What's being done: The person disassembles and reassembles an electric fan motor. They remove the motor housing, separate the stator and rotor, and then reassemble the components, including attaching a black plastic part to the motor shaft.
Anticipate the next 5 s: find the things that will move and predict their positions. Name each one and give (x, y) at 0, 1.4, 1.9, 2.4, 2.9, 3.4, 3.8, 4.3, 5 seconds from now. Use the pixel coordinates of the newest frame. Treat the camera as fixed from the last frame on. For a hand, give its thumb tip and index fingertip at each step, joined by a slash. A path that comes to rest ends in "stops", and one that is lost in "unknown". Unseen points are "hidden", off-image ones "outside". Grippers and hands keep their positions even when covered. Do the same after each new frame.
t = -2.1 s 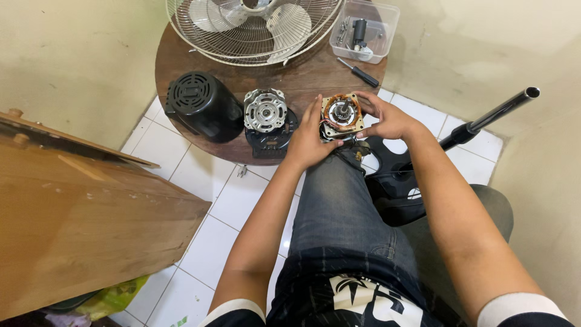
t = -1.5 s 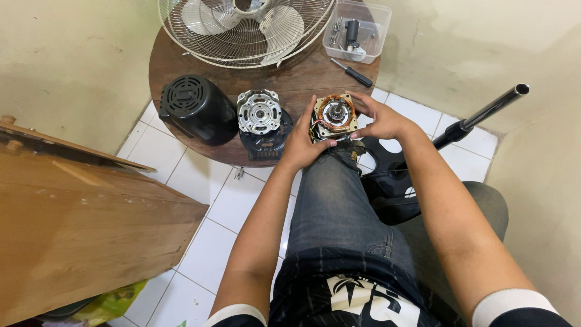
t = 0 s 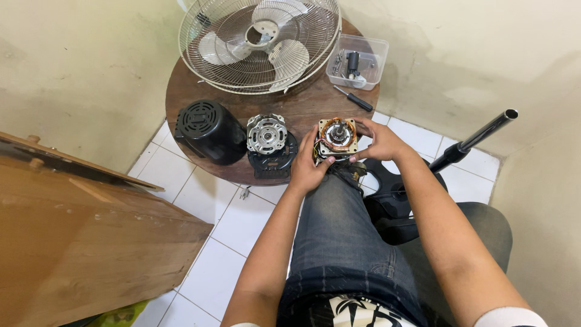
right hand: (354, 162)/(351, 118) (352, 160)/(351, 119) (354, 161)/(352, 120) (356, 161)/(354, 120) (353, 163)/(357, 121) (349, 165)/(359, 124) (351, 161)/(360, 119) (357, 133)/(358, 123) (355, 153)/(354, 117)

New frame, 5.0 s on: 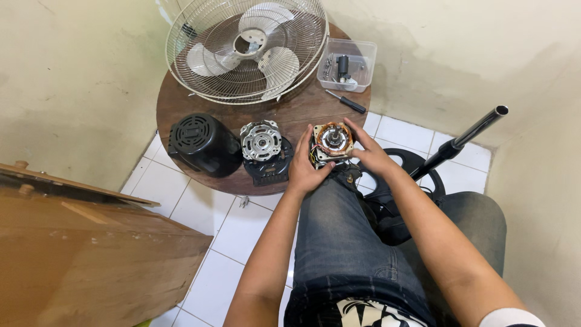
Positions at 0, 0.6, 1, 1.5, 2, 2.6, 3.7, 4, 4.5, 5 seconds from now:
right hand: (349, 153)/(345, 118) (339, 167)/(346, 122) (339, 168)/(345, 124) (339, 166)/(347, 122) (343, 169)/(344, 124) stops

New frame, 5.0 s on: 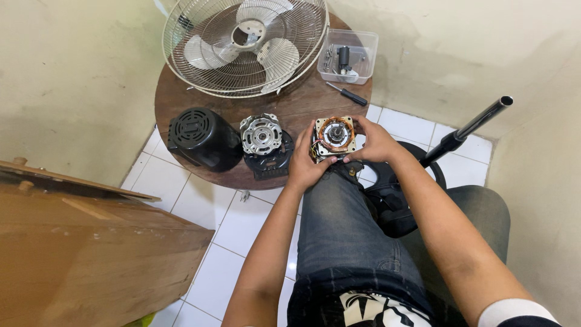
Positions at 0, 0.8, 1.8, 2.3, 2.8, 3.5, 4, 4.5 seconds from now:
left hand: (336, 161)/(312, 120) (328, 167)/(315, 145) (316, 150)/(314, 147) (314, 151)/(317, 153) (308, 145)/(311, 147) (326, 153)/(313, 148) (317, 148)/(308, 145) (307, 153)/(301, 149)
right hand: (346, 163)/(348, 118) (343, 163)/(346, 110) (335, 158)/(345, 112) (336, 161)/(346, 114) (335, 162)/(348, 116) stops

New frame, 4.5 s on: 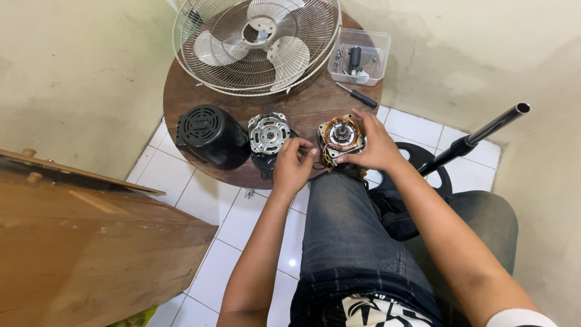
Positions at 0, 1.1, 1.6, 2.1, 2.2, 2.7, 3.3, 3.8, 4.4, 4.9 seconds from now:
silver metal motor end cover: (270, 134) (271, 130) (282, 127) (303, 118) (305, 117) (334, 99) (366, 142) (363, 131) (328, 115) (343, 125)
left hand: (315, 151)/(309, 147) (261, 156)/(266, 151) (272, 155)/(279, 145) (292, 155)/(298, 144) (298, 156)/(302, 145) (309, 135)/(295, 111) (332, 129)/(344, 121) (369, 163)/(339, 109) (333, 135)/(302, 102) (351, 152)/(319, 108)
right hand: (340, 163)/(355, 111) (317, 155)/(320, 144) (320, 148)/(321, 141) (319, 136)/(317, 138) (323, 132)/(319, 135) (361, 112)/(349, 116) (364, 132)/(361, 104) (361, 122)/(362, 98) (368, 129)/(367, 99) (374, 118)/(363, 106)

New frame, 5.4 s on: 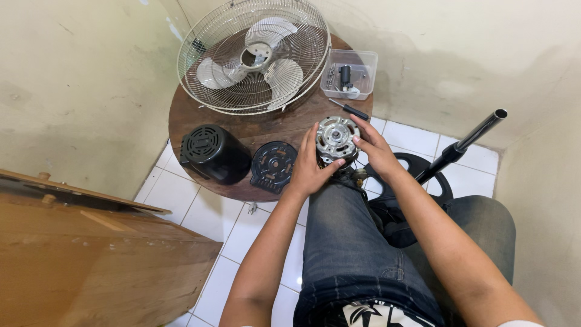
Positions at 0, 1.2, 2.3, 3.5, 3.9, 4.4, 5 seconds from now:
left hand: (344, 162)/(314, 124) (333, 170)/(310, 131) (330, 169)/(310, 132) (329, 167)/(317, 161) (328, 165)/(320, 166) (319, 160)/(324, 161) (318, 155)/(313, 138)
right hand: (354, 139)/(351, 118) (345, 151)/(345, 124) (341, 177)/(344, 122) stops

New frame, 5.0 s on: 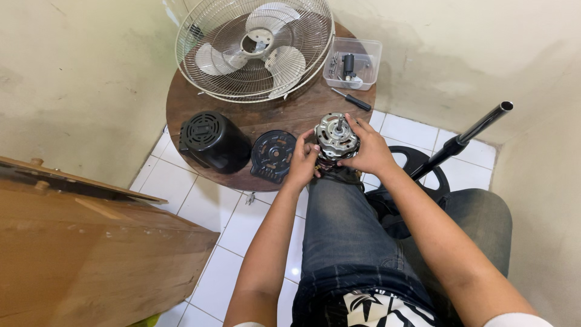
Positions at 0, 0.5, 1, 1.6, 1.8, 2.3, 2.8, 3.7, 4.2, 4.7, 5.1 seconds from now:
right hand: (340, 168)/(346, 113) (335, 157)/(351, 114) (338, 149)/(348, 116) (341, 150)/(351, 123) (339, 149)/(351, 122) (341, 148)/(352, 123) (354, 138)/(352, 123) (350, 135)/(350, 122) (356, 134)/(354, 123) (346, 141)/(353, 122) (346, 143)/(353, 123)

